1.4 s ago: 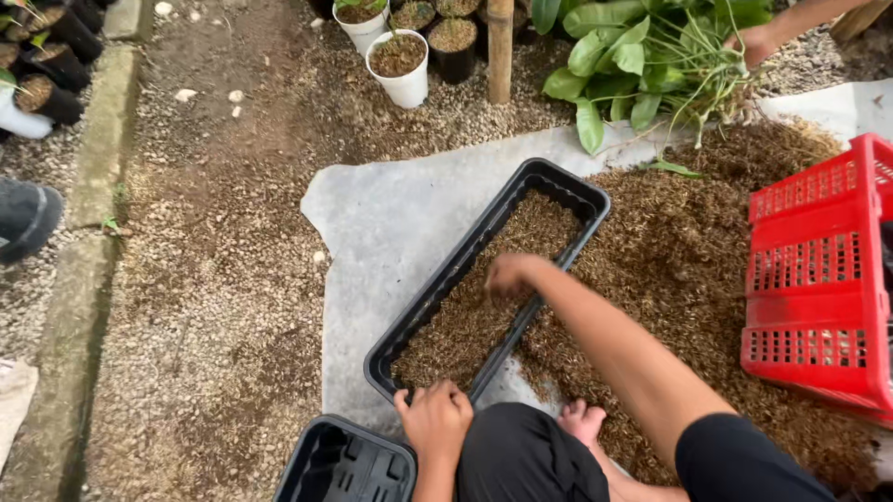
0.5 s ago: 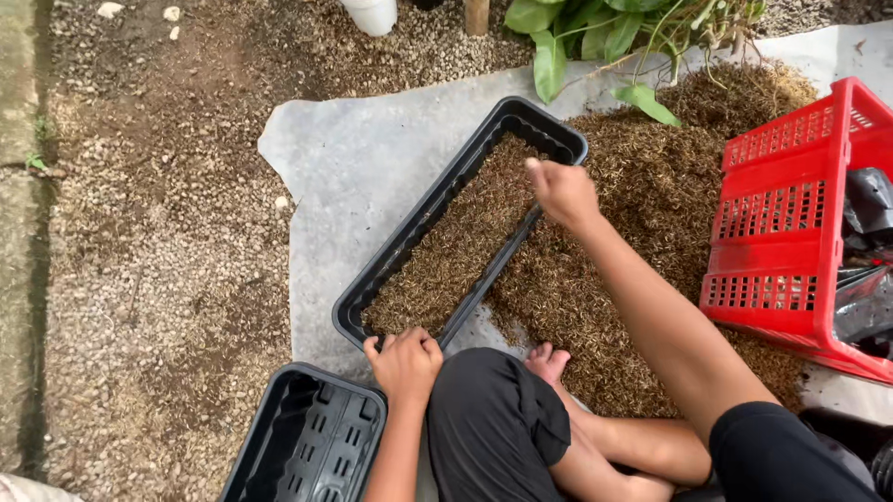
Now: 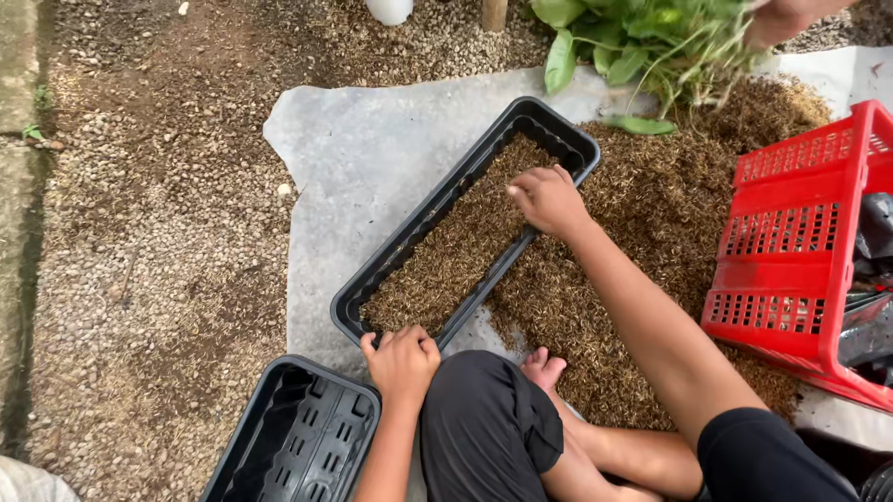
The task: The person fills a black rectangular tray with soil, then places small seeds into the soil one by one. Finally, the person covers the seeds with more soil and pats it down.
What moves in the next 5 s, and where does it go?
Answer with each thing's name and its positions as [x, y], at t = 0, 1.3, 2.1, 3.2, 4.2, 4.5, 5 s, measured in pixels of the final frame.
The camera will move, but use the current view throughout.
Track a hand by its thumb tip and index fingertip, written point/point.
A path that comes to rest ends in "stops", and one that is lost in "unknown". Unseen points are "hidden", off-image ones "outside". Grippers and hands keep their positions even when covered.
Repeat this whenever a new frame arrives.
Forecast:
red plastic crate: [809, 254] [859, 283] [784, 278] [760, 278] [772, 279] [753, 276] [735, 283]
left hand: [422, 340]/[421, 345] [846, 328]/[814, 303] [673, 317]/[671, 304] [575, 302]/[570, 288] [604, 333]/[594, 302] [597, 334]/[585, 295] [458, 346]/[456, 311]
right hand: [510, 188]/[509, 186] outside outside [650, 314]/[653, 285] [616, 336]/[607, 278] [611, 336]/[598, 278] [623, 317]/[614, 291]

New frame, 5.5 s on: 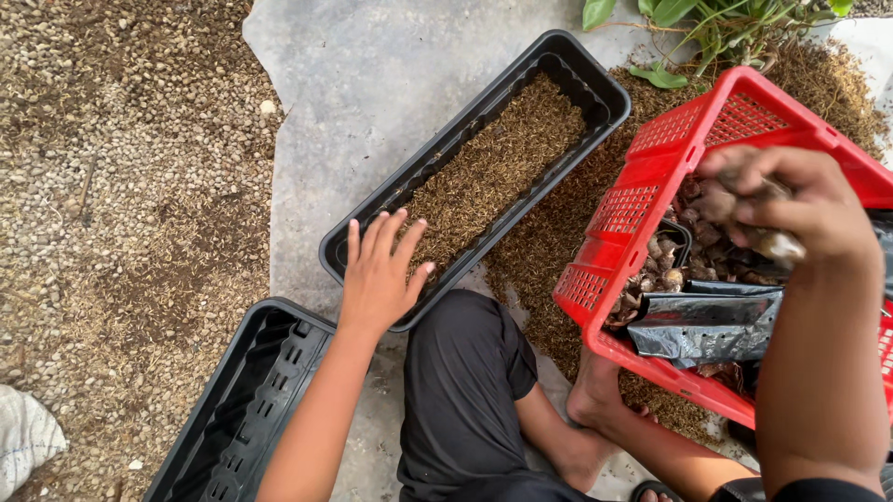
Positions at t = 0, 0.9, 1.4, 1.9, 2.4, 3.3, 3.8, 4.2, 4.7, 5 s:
handful of small brown bulbs: [746, 209] [416, 236] [422, 246] hidden hidden hidden hidden hidden hidden hidden
left hand: [431, 262]/[422, 224] [383, 243]/[386, 224] [394, 225]/[398, 224] [371, 248]/[372, 246] [376, 261]/[382, 252] [383, 274]/[384, 268] stops
right hand: [743, 213]/[743, 195] [415, 233]/[411, 219] [465, 191]/[456, 183] [400, 245]/[400, 239] [410, 252]/[404, 249] [410, 293]/[406, 282] [421, 245]/[413, 240] [411, 241]/[409, 241] [410, 228]/[419, 227] [425, 224]/[417, 222]

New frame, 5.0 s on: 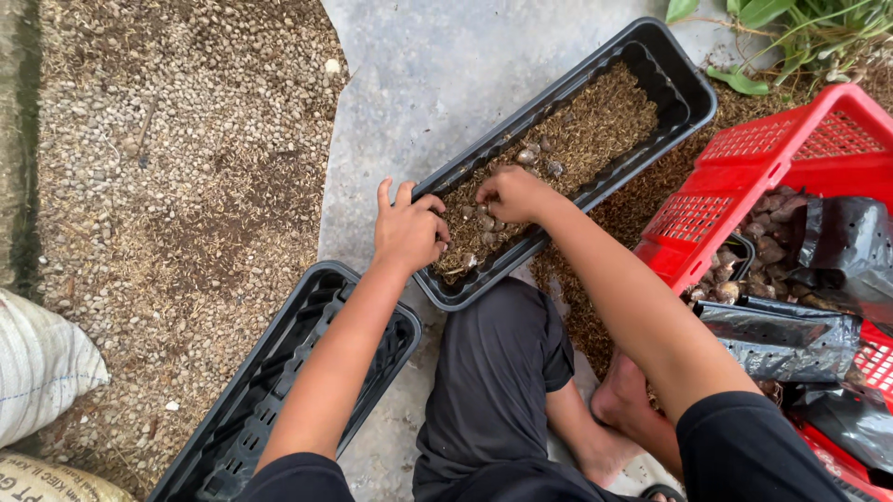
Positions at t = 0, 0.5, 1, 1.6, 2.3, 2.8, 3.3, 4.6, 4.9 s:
right hand: [487, 204]/[478, 202] [496, 193]/[496, 177] [502, 213]/[507, 197] [505, 231]/[507, 217] [493, 254]/[486, 246] [485, 244]/[480, 240] [550, 172]/[546, 162] [538, 160]/[538, 158] [549, 146]/[549, 141]

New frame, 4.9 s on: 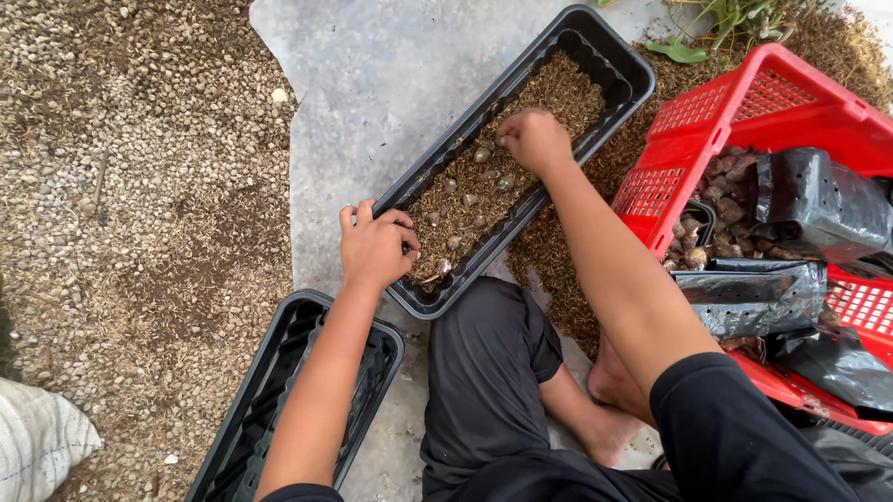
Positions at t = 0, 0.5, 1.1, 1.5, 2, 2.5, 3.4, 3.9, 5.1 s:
handful of small brown bulbs: hidden hidden hidden hidden hidden hidden hidden [662, 282] [631, 68]
right hand: [501, 142]/[501, 137] [515, 150]/[520, 143] [498, 155]/[501, 154] [488, 158]/[492, 149] [496, 153]/[504, 147] [774, 132]/[774, 140] [627, 298]/[645, 242] [624, 286]/[632, 245] [600, 49]/[627, 35]

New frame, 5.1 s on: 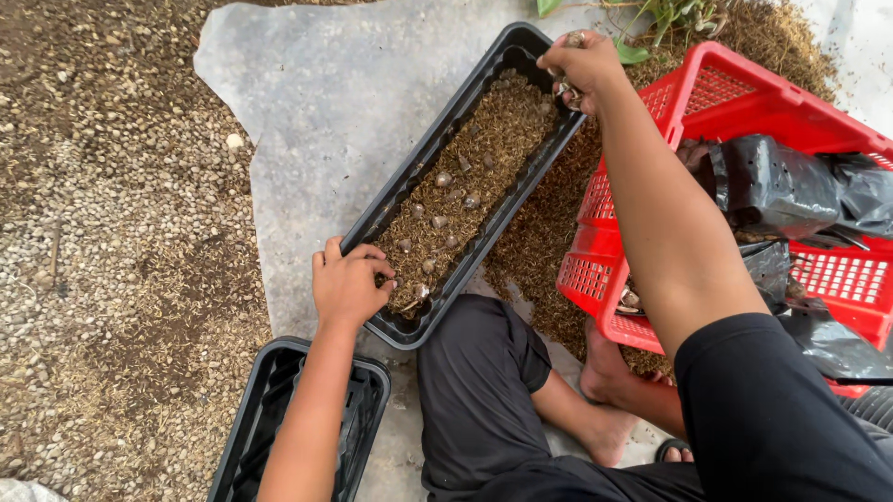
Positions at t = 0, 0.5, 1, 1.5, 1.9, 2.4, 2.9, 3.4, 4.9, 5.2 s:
handful of small brown bulbs: [568, 86] [549, 118] [535, 132] [526, 133] [505, 138] [505, 138] [505, 138] [505, 138] hidden hidden
right hand: [540, 65]/[564, 50] [521, 106]/[516, 81] [508, 117]/[505, 117] [511, 130]/[504, 104] [503, 118]/[481, 91] [490, 117]/[471, 103] [513, 110]/[509, 112] [509, 108]/[507, 102] [492, 116]/[487, 116] [489, 128]/[488, 124]

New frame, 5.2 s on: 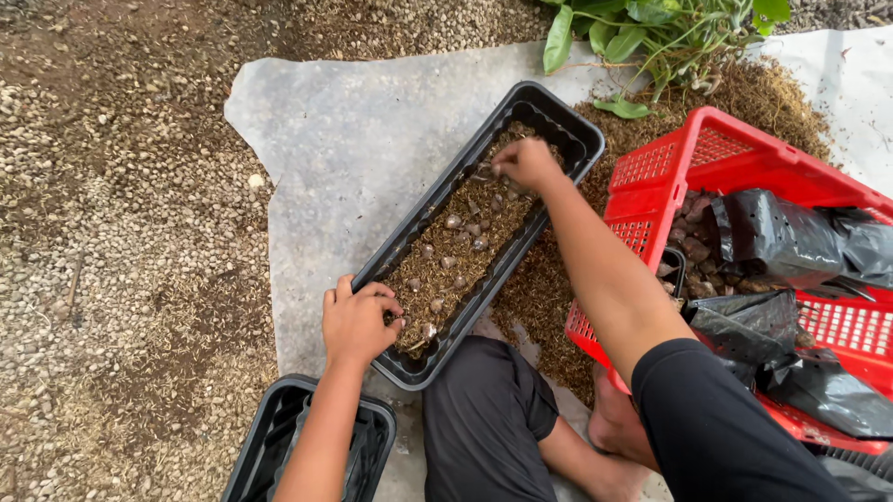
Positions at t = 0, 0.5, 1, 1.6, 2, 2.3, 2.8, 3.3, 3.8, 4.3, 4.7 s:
right hand: [495, 178]/[494, 173] [514, 209]/[507, 196] [509, 230]/[500, 218] [482, 208]/[480, 195] [514, 227]/[508, 220] [507, 231]/[503, 224] [512, 229]/[504, 222] [537, 151]/[523, 159] [531, 198]/[525, 185] [532, 192]/[533, 189] [519, 194]/[529, 183]

